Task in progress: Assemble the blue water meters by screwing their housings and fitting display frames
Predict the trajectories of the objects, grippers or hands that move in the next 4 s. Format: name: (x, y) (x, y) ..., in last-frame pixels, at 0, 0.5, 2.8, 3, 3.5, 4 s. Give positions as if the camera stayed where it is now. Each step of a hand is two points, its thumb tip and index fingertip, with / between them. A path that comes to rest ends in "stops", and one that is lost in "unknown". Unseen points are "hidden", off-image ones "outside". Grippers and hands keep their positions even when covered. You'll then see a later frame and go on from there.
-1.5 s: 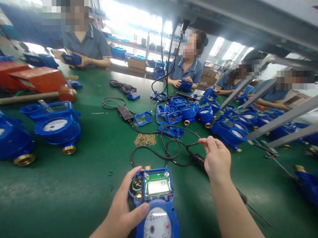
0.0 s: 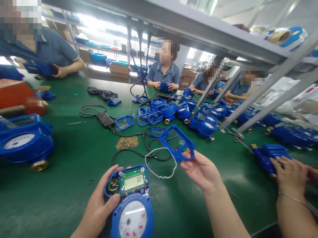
blue water meter with LCD: (130, 202) (157, 222) stops
blue display frame cover: (177, 143) (182, 166) (189, 191) stops
thin white rubber gasket: (161, 163) (170, 194) (191, 216) (190, 215) (189, 187) (189, 188)
left hand: (118, 187)/(116, 167) (160, 183)/(156, 164) unknown
right hand: (191, 151)/(189, 152) (201, 174)/(196, 174) (200, 226)/(200, 224) (192, 231)/(194, 229) (197, 185)/(193, 182) (197, 179)/(194, 180)

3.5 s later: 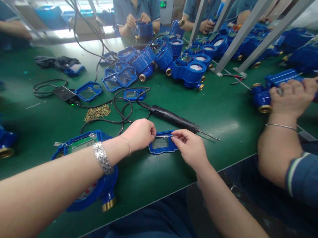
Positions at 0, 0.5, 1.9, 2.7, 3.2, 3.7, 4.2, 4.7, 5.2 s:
blue display frame cover: (163, 143) (164, 143) (164, 145) (164, 149) (154, 163) (97, 200) (61, 193) (56, 189) (56, 181)
thin white rubber gasket: (163, 140) (163, 141) (164, 144) (164, 148) (153, 164) (93, 204) (54, 197) (49, 192) (50, 183)
left hand: (151, 136)/(153, 138) (153, 137)/(154, 134) (152, 142)/(156, 143) (156, 142)/(157, 147) (152, 140)/(159, 145) (94, 159)/(113, 157) (53, 156)/(82, 146) (42, 157)/(74, 147) (42, 153)/(69, 144)
right hand: (172, 137)/(169, 135) (173, 131)/(171, 132) (171, 132)/(170, 133) (173, 130)/(170, 130) (172, 139)/(166, 141) (126, 170)/(126, 156) (90, 162)/(91, 143) (83, 159)/(86, 141) (72, 174)/(83, 135)

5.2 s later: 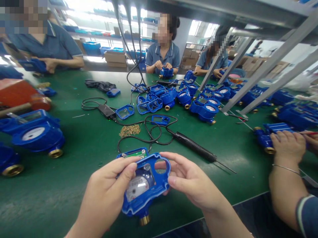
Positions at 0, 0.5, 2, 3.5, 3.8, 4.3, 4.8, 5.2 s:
blue display frame cover: (147, 184) (147, 182) (145, 161) (147, 158) (145, 159) (141, 168) (136, 180) (137, 180)
thin white rubber gasket: (147, 184) (147, 183) (145, 161) (147, 158) (145, 159) (141, 168) (136, 180) (137, 180)
left hand: (137, 162)/(139, 158) (136, 161)/(138, 157) (143, 179)/(136, 147) (133, 172)/(135, 151) (132, 171)/(136, 152) (130, 167)/(132, 152) (128, 158)/(130, 158) (127, 158)/(130, 161)
right hand: (167, 180)/(160, 154) (162, 183)/(159, 153) (147, 178)/(144, 167) (148, 178)/(147, 157) (148, 178)/(145, 158) (145, 188)/(140, 169) (144, 202)/(134, 182) (147, 203)/(135, 180)

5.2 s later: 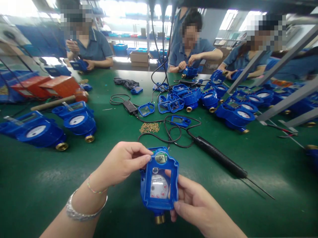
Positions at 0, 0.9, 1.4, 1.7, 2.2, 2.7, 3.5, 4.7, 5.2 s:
blue display frame cover: (160, 180) (163, 184) (159, 194) (156, 202) (157, 204) (162, 178) (160, 187) (191, 161) (202, 158)
left hand: (153, 156)/(154, 159) (157, 156)/(161, 156) (154, 163)/(153, 169) (157, 170)/(153, 173) (162, 171)/(157, 176) (162, 157)/(151, 137) (161, 171)/(158, 153) (182, 137)/(183, 123) unknown
right hand: (170, 206)/(158, 179) (174, 214)/(159, 185) (177, 225)/(156, 197) (173, 234)/(151, 205) (171, 237)/(152, 204) (171, 207)/(160, 174) (172, 191)/(164, 163) (215, 163)/(175, 154) unknown

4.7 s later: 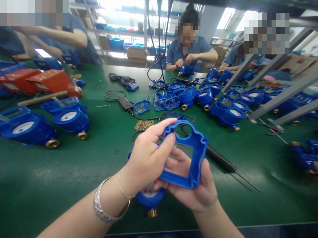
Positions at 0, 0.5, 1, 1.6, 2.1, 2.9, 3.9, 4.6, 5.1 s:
blue water meter with LCD: (148, 188) (148, 188) (150, 158) (141, 163) (139, 167) (135, 166) stops
blue display frame cover: (182, 155) (192, 153) (202, 152) (145, 151) (144, 155) (147, 156) stops

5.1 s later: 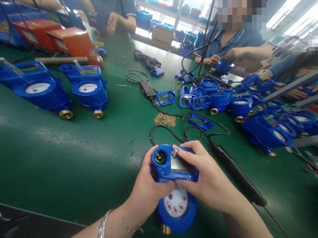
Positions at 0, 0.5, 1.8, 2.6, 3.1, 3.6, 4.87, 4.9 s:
blue water meter with LCD: (174, 187) (174, 186) (173, 186) (177, 187) (171, 185) (166, 193) (160, 193) (159, 192)
blue display frame cover: (175, 163) (174, 162) (172, 162) (178, 177) (172, 218) (157, 231) (144, 231) (142, 230)
left hand: (176, 181)/(158, 149) (174, 164)/(162, 147) (174, 164)/(163, 148) (179, 188)/(168, 146) (147, 176)/(153, 163) (162, 188)/(170, 184) (158, 195)/(162, 183) (157, 193)/(161, 183)
right hand: (178, 175)/(169, 150) (178, 173)/(173, 144) (182, 142)/(175, 147) (207, 184)/(189, 141) (184, 199)/(193, 174) (184, 229)/(185, 207) (161, 206)/(160, 207) (159, 206)/(158, 205)

